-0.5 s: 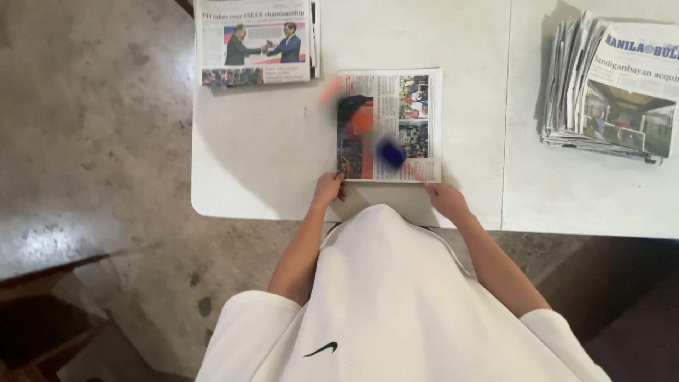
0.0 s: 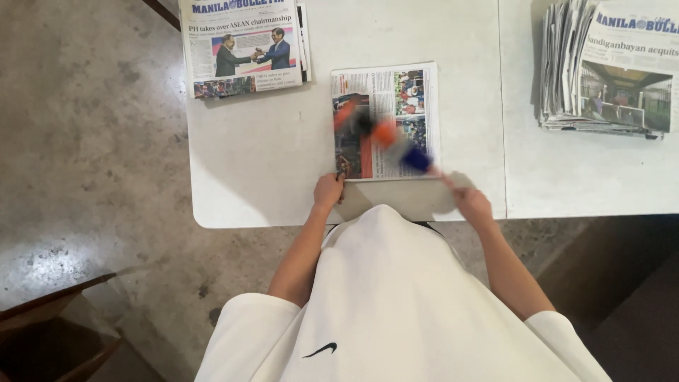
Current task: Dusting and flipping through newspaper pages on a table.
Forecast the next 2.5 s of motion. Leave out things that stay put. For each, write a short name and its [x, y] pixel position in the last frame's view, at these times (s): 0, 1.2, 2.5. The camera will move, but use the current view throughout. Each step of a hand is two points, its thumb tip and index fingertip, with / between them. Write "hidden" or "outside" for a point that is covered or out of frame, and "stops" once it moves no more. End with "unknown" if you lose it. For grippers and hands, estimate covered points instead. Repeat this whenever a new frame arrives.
multicolored feather duster: [393, 140] [483, 114] [399, 147]
newspaper with color photos: [385, 122] [391, 118] [341, 128]
left hand: [344, 177]/[343, 191] [347, 160]/[347, 161] [311, 175]/[312, 179]
right hand: [459, 192]/[458, 198] [477, 186]/[468, 203] [456, 200]/[456, 207]

